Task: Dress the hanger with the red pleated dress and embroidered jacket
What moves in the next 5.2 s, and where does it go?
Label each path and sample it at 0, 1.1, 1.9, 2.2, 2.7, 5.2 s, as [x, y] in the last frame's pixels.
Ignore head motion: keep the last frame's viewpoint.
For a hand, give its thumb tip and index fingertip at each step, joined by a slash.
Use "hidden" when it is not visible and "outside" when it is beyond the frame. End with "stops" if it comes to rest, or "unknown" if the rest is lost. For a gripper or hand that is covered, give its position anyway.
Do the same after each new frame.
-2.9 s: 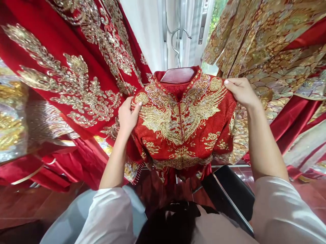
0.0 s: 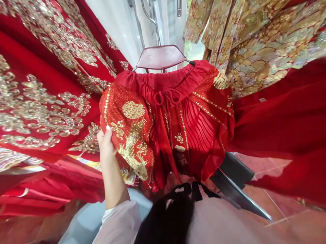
red pleated dress: [171, 125] [173, 122] [172, 123] [174, 124] [173, 125] [171, 150]
left hand: [111, 126]/[114, 126] [170, 147]/[169, 149] [165, 130]/[168, 128] [169, 134]/[169, 135] [166, 133]/[168, 137] [125, 128]/[124, 130]

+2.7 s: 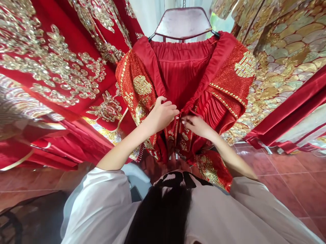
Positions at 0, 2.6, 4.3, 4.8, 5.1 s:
red pleated dress: [181, 108] [175, 131] [180, 114] [191, 111] [198, 104]
clothes hanger with metal hook: [183, 24] [183, 24] hidden [177, 28] [176, 29]
left hand: [173, 114]/[175, 118] [135, 101]/[133, 105] [176, 87]/[176, 84] [219, 27]/[213, 38] [216, 26]/[213, 31]
right hand: [181, 128]/[180, 129] [232, 82]/[229, 86] unknown

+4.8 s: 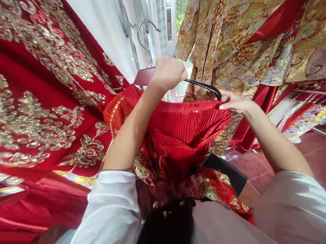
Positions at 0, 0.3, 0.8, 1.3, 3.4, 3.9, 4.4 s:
red pleated dress: [176, 136] [181, 129] [163, 137] [164, 138] [168, 141] [165, 137] hidden
left hand: [182, 75]/[180, 80] [180, 74]/[179, 76] [174, 67]/[181, 58] [124, 126]/[103, 115] [123, 83]/[122, 101] [128, 78]/[118, 93] unknown
right hand: [211, 100]/[208, 97] [231, 52]/[227, 35] [176, 120]/[173, 117] [190, 114]/[193, 115] [182, 78]/[194, 84] [198, 83]/[192, 87] unknown

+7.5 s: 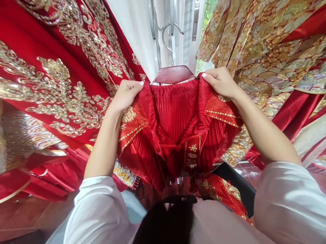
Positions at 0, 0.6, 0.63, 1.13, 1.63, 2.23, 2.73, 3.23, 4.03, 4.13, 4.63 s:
red pleated dress: [177, 136] [178, 131] [178, 132] [176, 126] [176, 129] [180, 128] stops
right hand: [199, 77]/[203, 89] [200, 86]/[194, 79] [202, 87]/[196, 80] [183, 139]/[188, 146] [183, 142]/[187, 148] [171, 163]/[174, 166] [175, 143]/[175, 147] [173, 143]/[175, 144] [172, 161]/[172, 165] [172, 161]/[171, 164] [161, 137]/[164, 141]

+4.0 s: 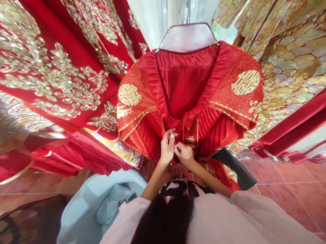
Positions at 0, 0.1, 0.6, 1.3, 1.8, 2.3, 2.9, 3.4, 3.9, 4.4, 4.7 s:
red pleated dress: [184, 112] [185, 113] [187, 113] [187, 108] [187, 112] [187, 111] [188, 110] [185, 111] [185, 112] [185, 113] [187, 119]
left hand: [171, 136]/[173, 135] [170, 132]/[174, 137] [171, 136]/[174, 142] [172, 139]/[176, 143] [174, 140]/[178, 143] [187, 142]/[190, 147] [183, 132]/[184, 133] [177, 137]/[169, 136] [138, 141]/[135, 138] [182, 137]/[181, 142] [139, 101]/[135, 109]
right hand: [176, 147]/[176, 150] [177, 147]/[175, 150] [166, 123]/[169, 127] [160, 84]/[160, 90] [180, 113]/[181, 114] [186, 134]/[184, 139] [183, 139]/[185, 143] [181, 141]/[182, 146] [181, 143]/[186, 149] [183, 139]/[184, 142] [225, 106]/[223, 107]

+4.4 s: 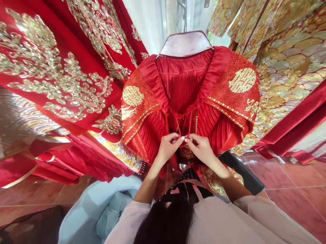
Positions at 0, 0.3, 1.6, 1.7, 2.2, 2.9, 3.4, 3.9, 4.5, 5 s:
red pleated dress: [186, 114] [188, 118] [189, 119] [189, 120] [189, 122] [187, 121] stops
left hand: [184, 137]/[183, 143] [142, 102]/[138, 110] [187, 86]/[178, 87] [176, 76]/[161, 82] [157, 79]/[157, 81] [187, 80]/[186, 85] [179, 81]/[174, 85] [179, 68]/[172, 81] [178, 78]/[173, 90] [172, 81]/[168, 85]
right hand: [186, 139]/[186, 143] [225, 103]/[223, 105] [196, 80]/[200, 80] [213, 74]/[214, 72] [209, 93]/[206, 93] [189, 80]/[184, 80] [197, 77]/[201, 79] [198, 69]/[205, 73] [205, 71]/[211, 73] [197, 74]/[208, 67]

